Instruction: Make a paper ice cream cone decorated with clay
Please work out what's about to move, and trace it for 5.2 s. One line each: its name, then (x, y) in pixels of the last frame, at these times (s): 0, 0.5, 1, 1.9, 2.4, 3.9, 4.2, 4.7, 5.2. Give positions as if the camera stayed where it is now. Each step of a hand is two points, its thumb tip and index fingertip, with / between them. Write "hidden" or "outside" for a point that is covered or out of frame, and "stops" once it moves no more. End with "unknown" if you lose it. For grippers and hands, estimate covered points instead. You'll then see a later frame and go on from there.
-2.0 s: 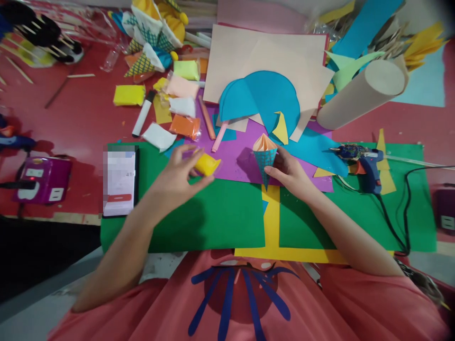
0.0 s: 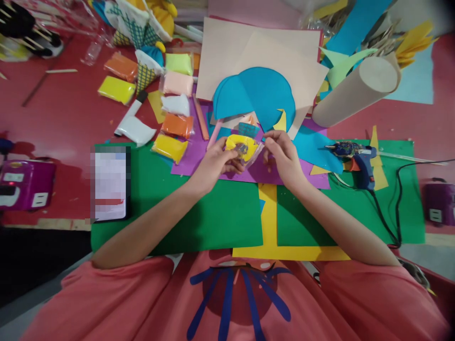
partly used yellow clay packet: (242, 150) (251, 159) (252, 162) (251, 171) (250, 169) (247, 165) (246, 164) (256, 172) (260, 172)
left hand: (241, 153)/(240, 145) (250, 158)/(240, 158) (246, 160)/(236, 144) (252, 180)/(248, 190) (252, 183)/(246, 191) (250, 176)/(247, 181) (253, 176)/(247, 185) (264, 193)/(259, 166) (258, 182)/(257, 166)
right hand: (260, 137)/(261, 139) (264, 159)/(267, 169) (263, 163)/(270, 172) (253, 178)/(256, 191) (253, 182)/(257, 193) (256, 178)/(260, 185) (255, 178)/(260, 187) (262, 170)/(265, 182) (265, 171)/(272, 180)

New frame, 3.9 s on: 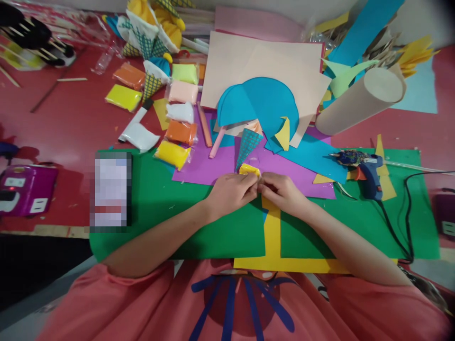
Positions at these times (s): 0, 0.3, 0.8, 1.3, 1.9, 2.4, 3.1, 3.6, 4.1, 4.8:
partly used yellow clay packet: (250, 172) (249, 172) (260, 181) (264, 181) (262, 174) (266, 170) (262, 162) (254, 166) (257, 171) (257, 169)
left hand: (253, 184)/(250, 189) (256, 184)/(250, 193) (268, 202)/(263, 174) (261, 190)/(261, 174) (263, 182)/(264, 162) (258, 173)/(255, 170) (258, 170)/(257, 158) (259, 168)/(251, 162) (261, 172)/(259, 168) (258, 169)/(255, 163)
right hand: (259, 186)/(263, 193) (259, 186)/(263, 195) (266, 179)/(269, 191) (269, 179)/(276, 188) (271, 167)/(272, 160) (275, 163)/(282, 160) (282, 161)/(286, 165) (273, 171)/(268, 170) (271, 170)/(265, 169) (268, 172)/(262, 167)

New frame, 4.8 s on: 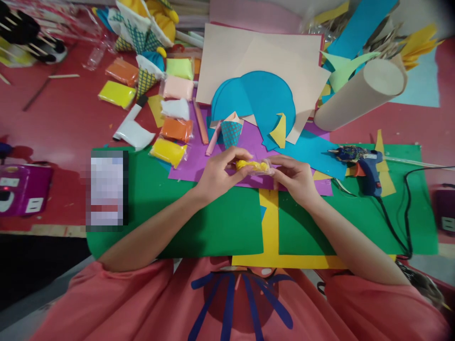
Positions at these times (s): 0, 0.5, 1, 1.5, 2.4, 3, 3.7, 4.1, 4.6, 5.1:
partly used yellow clay packet: (254, 167) (254, 172) (248, 146) (248, 148) (247, 152) stops
small yellow clay ball: hidden hidden (280, 160) (259, 176) (251, 169) (246, 164) (264, 177) stops
left hand: (255, 166)/(252, 160) (259, 172)/(256, 169) (247, 157)/(251, 145) (267, 185)/(265, 171) (258, 165)/(252, 172) (260, 166)/(254, 165) (267, 173)/(273, 178) (267, 175)/(273, 178) (267, 176)/(270, 186) (266, 174)/(270, 180)
right hand: (265, 169)/(259, 165) (263, 173)/(264, 169) (279, 153)/(270, 151) (261, 172)/(251, 155) (265, 167)/(267, 169) (285, 151)/(289, 175) (256, 183)/(250, 171) (253, 188)/(252, 165) (258, 185)/(254, 167) (258, 187)/(256, 169)

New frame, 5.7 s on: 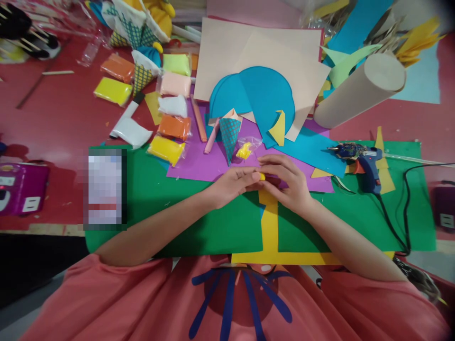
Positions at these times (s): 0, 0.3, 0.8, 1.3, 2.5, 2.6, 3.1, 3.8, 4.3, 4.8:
left hand: (264, 173)/(275, 176) (263, 186)/(266, 166) (263, 185)/(264, 169) (264, 188)/(262, 173) (263, 187)/(267, 172) (262, 186)/(265, 174) (257, 185)/(261, 182) (257, 182)/(263, 172) (258, 181)/(267, 178) (259, 183)/(274, 173)
right hand: (260, 181)/(252, 171) (262, 179)/(256, 173) (261, 179)/(250, 177) (260, 182)/(250, 181) (264, 182)/(253, 177) (265, 181)/(252, 176) (263, 183)/(253, 182) (261, 183)/(253, 180) (261, 181)/(252, 183) (264, 175)/(252, 186)

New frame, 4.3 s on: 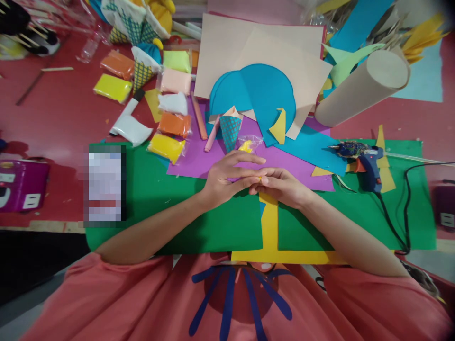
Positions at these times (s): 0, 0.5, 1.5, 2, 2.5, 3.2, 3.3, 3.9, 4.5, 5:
teal paper ice cream cone with peach top: (230, 129) (230, 129) (230, 129) (230, 129) (230, 129) (230, 129) (230, 129) (230, 135) (229, 126) (253, 156)
small yellow clay ball: (259, 180) (260, 177) (261, 180) (260, 178) (260, 178) (263, 172) (267, 168) (284, 163) (286, 160) (286, 149)
left hand: (258, 179)/(267, 176) (259, 181)/(275, 171) (266, 193)/(272, 174) (263, 185)/(268, 174) (263, 184)/(266, 172) (250, 169)/(258, 143) (238, 144)/(241, 123) (240, 147)/(235, 118) (236, 144)/(219, 106) (247, 172)/(252, 139)
right hand: (262, 179)/(253, 181) (264, 173)/(252, 184) (262, 182)/(254, 184) (264, 181)/(253, 181) (265, 177)/(255, 177) (267, 175)/(258, 167) (271, 170)/(261, 158) (286, 144)/(274, 165) (292, 149)/(277, 157) (291, 143)/(283, 144)

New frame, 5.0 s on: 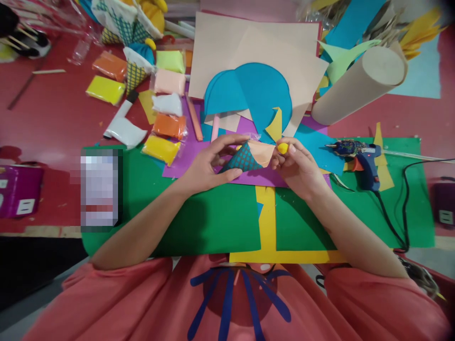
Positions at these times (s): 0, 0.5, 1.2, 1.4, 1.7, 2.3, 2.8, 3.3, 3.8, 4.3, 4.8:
teal paper ice cream cone with peach top: (248, 157) (248, 156) (248, 157) (250, 153) (252, 153) (251, 155) (260, 170) (265, 176) (263, 177) (262, 173) (262, 173)
small yellow clay ball: (282, 149) (282, 147) (280, 146) (282, 145) (285, 146) (283, 149) (266, 142) (258, 156) (244, 167) (241, 154) (241, 156)
left hand: (243, 173)/(247, 140) (244, 171)/(252, 141) (247, 170)/(250, 137) (250, 168)/(249, 136) (252, 170)/(251, 139) (252, 172)/(252, 138) (261, 184)/(272, 157) (245, 165)/(244, 160) (246, 172)/(251, 165) (252, 173)/(253, 170) (252, 172)/(254, 174)
right hand: (286, 143)/(279, 144) (284, 147)/(282, 143) (280, 149)/(281, 142) (284, 147)/(282, 139) (283, 150)/(285, 142) (279, 154)/(281, 145) (272, 174)/(267, 135) (256, 184)/(250, 165) (249, 192)/(247, 163) (252, 181)/(247, 152) (253, 179)/(248, 150)

